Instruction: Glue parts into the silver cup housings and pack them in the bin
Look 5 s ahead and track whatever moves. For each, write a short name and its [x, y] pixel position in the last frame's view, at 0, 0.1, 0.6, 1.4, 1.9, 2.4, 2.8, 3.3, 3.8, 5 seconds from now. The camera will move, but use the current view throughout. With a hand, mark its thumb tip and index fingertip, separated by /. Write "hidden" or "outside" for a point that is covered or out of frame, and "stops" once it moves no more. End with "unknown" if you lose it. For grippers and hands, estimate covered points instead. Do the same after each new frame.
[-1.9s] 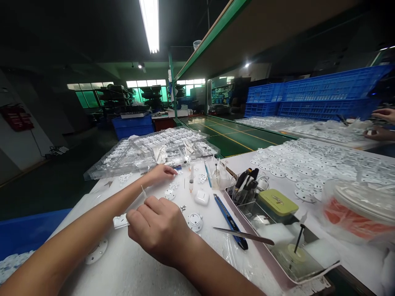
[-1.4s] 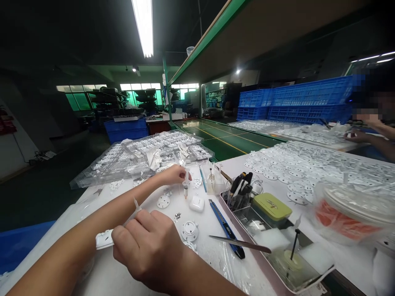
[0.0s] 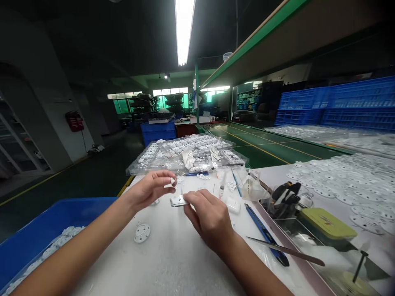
silver cup housing with white plastic top: [178, 201] [179, 201] [174, 205] [161, 189] [165, 198] [171, 210] stops
translucent glue squeeze bottle: [182, 200] [182, 200] [182, 200] [182, 200] [194, 183] [201, 205] [197, 208] [195, 208] [197, 207] [193, 207]
small white plastic insert: [172, 180] [179, 193] hidden hidden hidden hidden hidden hidden hidden hidden
left hand: [175, 180]/[176, 179] [175, 193]/[177, 191] [172, 201]/[177, 200] [161, 193]/[163, 188] [167, 196]/[166, 191] [174, 207]/[174, 203] stops
right hand: [190, 202]/[184, 200] [189, 202]/[184, 198] [183, 203]/[179, 201] [178, 202]/[185, 191] [189, 185]/[198, 183] [194, 202]/[203, 194] [193, 205]/[197, 199] [192, 204]/[196, 200] [194, 203]/[198, 199] [193, 205]/[196, 202]

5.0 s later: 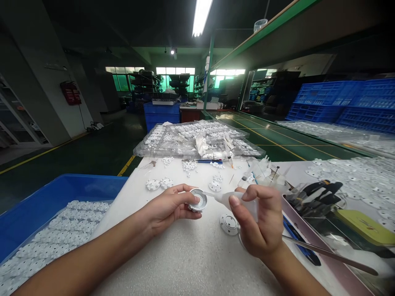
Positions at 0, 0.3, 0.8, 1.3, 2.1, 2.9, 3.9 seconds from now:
silver cup housing with white plastic top: [197, 199] [196, 199] [196, 199] [195, 197] [184, 183] [184, 185] [186, 187]
translucent glue squeeze bottle: [239, 204] [239, 203] [238, 204] [239, 202] [198, 210] stops
thin applicator stick: [276, 173] [276, 173] [276, 173] [276, 173] [276, 173] [286, 168] [198, 177]
left hand: [203, 199]/[199, 194] [202, 199]/[199, 193] [201, 198]/[199, 192] [200, 197]/[196, 192] [188, 183]/[183, 180] [189, 185]/[184, 180] [191, 187]/[182, 185]
right hand: [234, 200]/[243, 198] [234, 200]/[242, 197] [231, 203]/[241, 201] [234, 199]/[242, 194] [197, 213]/[203, 200] [287, 163]/[288, 162] [215, 175]/[211, 174]

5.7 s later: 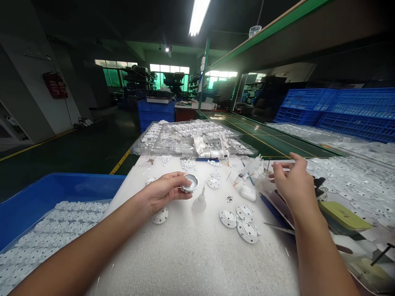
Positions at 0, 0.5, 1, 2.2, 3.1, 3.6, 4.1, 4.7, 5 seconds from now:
silver cup housing with white plastic top: [189, 183] [181, 184] [183, 199] stops
translucent glue squeeze bottle: [199, 204] [199, 204] [199, 204] [236, 193] [229, 195] [227, 194] [239, 186] [243, 189] [242, 191]
crumpled white wiping cloth: [199, 145] [199, 145] [199, 145] [198, 133] [193, 199] [187, 199] [179, 176] [167, 185] [182, 119]
thin applicator stick: [283, 164] [269, 169] stops
left hand: [194, 183]/[188, 181] [181, 190]/[187, 185] [184, 206]/[190, 200] [186, 107]/[190, 102] [191, 187]/[194, 187] [180, 184]/[183, 188] [173, 159]/[171, 162] [174, 162]/[174, 158] [178, 122]/[181, 120]
right hand: [274, 164]/[290, 155] [284, 161]/[287, 152] [208, 207]/[205, 190] [236, 188]/[223, 182] [222, 186]/[218, 188] [222, 184]/[221, 189] [239, 173]/[234, 179] [241, 176]/[235, 182] [241, 179]/[231, 183]

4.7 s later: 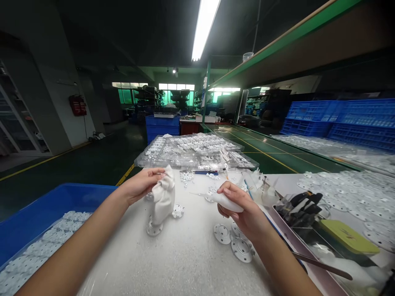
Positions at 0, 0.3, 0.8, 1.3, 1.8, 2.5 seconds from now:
translucent glue squeeze bottle: [227, 201] [227, 204] [211, 197] [203, 203] [204, 203] [206, 205]
crumpled white wiping cloth: [163, 197] [180, 135] [190, 150] stops
left hand: [168, 175]/[169, 171] [175, 138]/[178, 136] [182, 168]/[183, 169] [176, 225]/[181, 205] [177, 199]/[176, 193] [175, 213]/[177, 201]
right hand: [224, 189]/[220, 195] [223, 192]/[217, 196] [207, 201]/[205, 194] [202, 206]/[203, 202] [201, 206]/[203, 203] [202, 205]/[204, 192]

